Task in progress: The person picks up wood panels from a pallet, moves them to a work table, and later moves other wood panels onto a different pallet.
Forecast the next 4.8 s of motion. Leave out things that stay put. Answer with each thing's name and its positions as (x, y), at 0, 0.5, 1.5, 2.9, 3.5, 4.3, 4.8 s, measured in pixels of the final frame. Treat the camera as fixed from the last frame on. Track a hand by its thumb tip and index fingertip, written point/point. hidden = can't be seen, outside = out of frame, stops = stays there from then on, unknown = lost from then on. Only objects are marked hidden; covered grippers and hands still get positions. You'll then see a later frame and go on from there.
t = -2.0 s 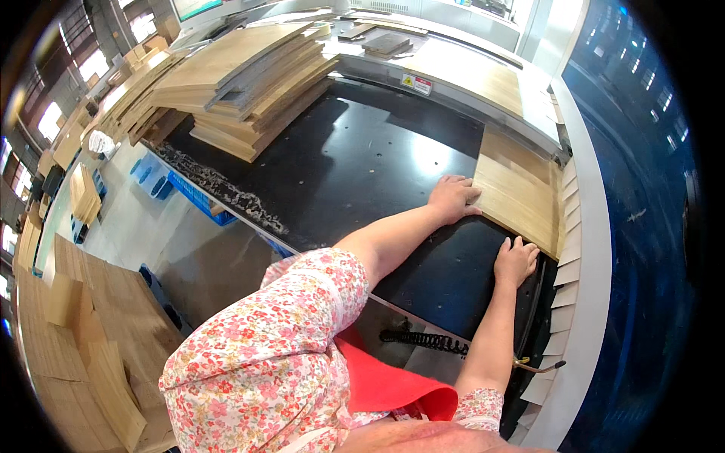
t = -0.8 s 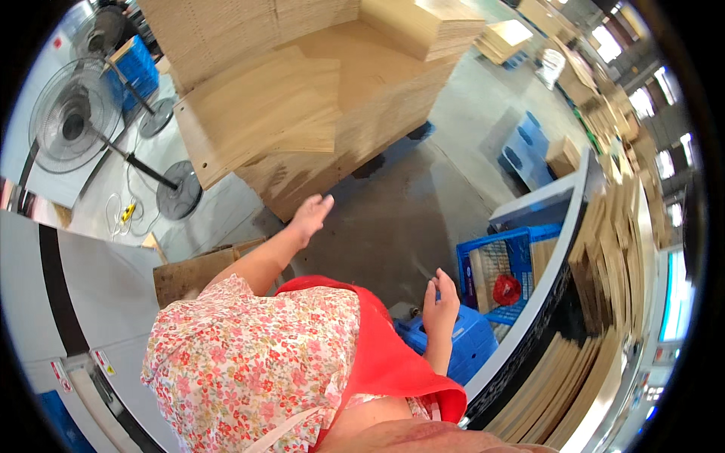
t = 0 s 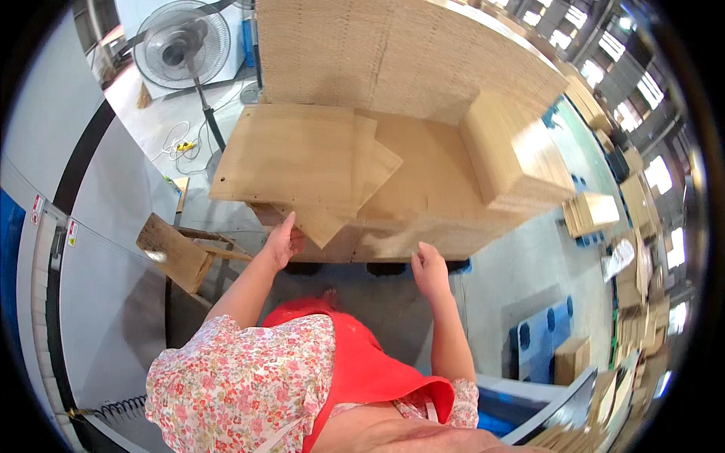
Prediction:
bunch of drilled wood panels: (300, 162) (292, 161) (315, 185) (350, 99) (351, 123) (414, 99) (534, 152)
left hand: (293, 213)/(300, 221) (292, 214)/(297, 222) (254, 220)/(264, 232) (250, 150)/(247, 149) (257, 175)/(254, 171) (295, 126)/(302, 133) (455, 126)/(444, 139)
right hand: (413, 255)/(418, 247) (353, 139)/(357, 125) (370, 179)/(381, 169) (426, 130)/(434, 115) (423, 153)/(420, 144) (472, 139)/(476, 141) (567, 171)/(559, 185)

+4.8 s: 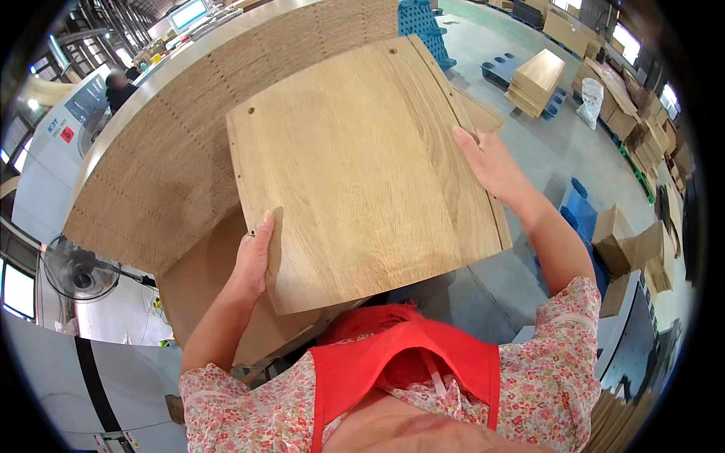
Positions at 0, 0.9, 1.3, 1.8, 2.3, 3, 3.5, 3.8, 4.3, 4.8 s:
bunch of drilled wood panels: (368, 176) (434, 147) (420, 123) (416, 122) (422, 115) (425, 117) (410, 113) (398, 115) (425, 114) (427, 108)
left hand: (267, 214)/(282, 220) (296, 181)/(312, 183) (317, 145)/(327, 150) (315, 141)/(323, 143) (392, 202)/(329, 163) (383, 199)/(327, 172) (396, 201)/(333, 172) (399, 198)/(332, 174) (373, 198)/(331, 168) (361, 192)/(328, 160)
right hand: (455, 131)/(463, 146) (530, 163)/(511, 144) (507, 107)/(490, 104) (504, 98)/(483, 98) (501, 105)/(491, 101) (498, 111)/(492, 106) (503, 111)/(491, 108) (506, 111)/(492, 110) (499, 113)/(486, 114) (495, 108)/(478, 109)

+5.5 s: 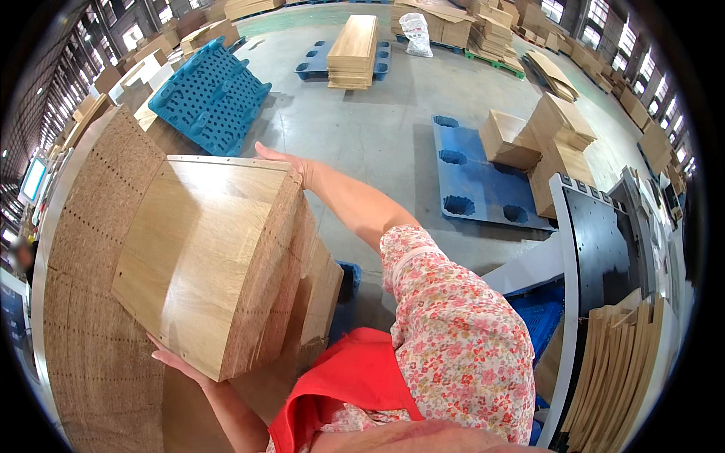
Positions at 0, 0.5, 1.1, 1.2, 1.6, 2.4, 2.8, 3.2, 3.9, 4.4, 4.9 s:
bunch of drilled wood panels: (198, 255) (206, 256) (192, 264) (194, 262) (197, 261) (184, 302) (184, 302) hidden hidden hidden hidden
left hand: (152, 355)/(151, 316) (159, 339)/(161, 315) (135, 321)/(132, 306) (136, 320)/(136, 303) (149, 322)/(147, 305) (251, 413)/(239, 410) outside outside unknown
right hand: (256, 140)/(240, 170) (253, 147)/(239, 170) (249, 132)/(230, 167) (252, 131)/(233, 164) (248, 131)/(232, 156) (246, 285)/(243, 279) (282, 386)/(280, 378) outside outside outside outside

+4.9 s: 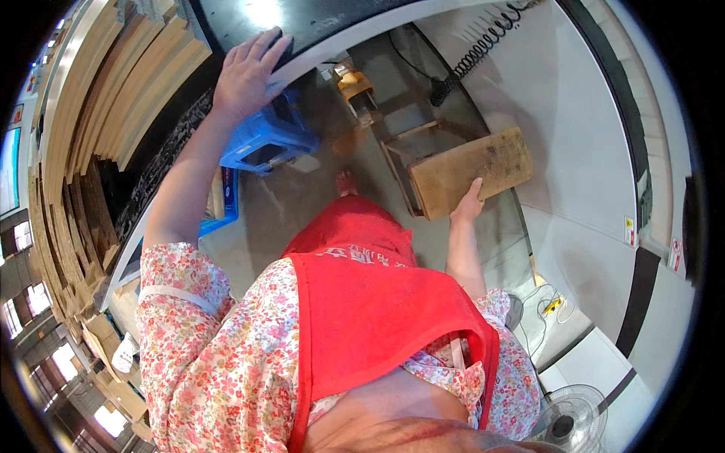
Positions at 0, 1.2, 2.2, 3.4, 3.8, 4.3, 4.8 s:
wooden stool: (468, 172) (479, 149) hidden hidden hidden hidden hidden
left hand: (278, 77)/(289, 34) (290, 76)/(269, 49) (276, 51)/(253, 45) unknown
right hand: (480, 179)/(480, 183) (484, 182)/(496, 183) outside outside outside outside outside

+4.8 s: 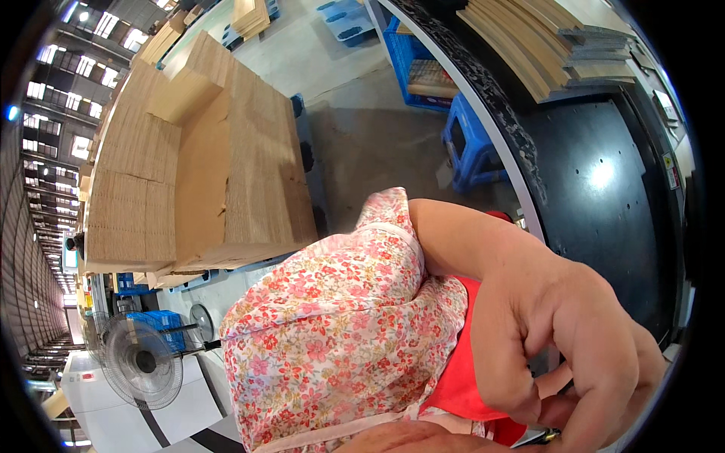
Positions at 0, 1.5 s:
left hand: (542, 432)/outside (604, 296)/(616, 299)

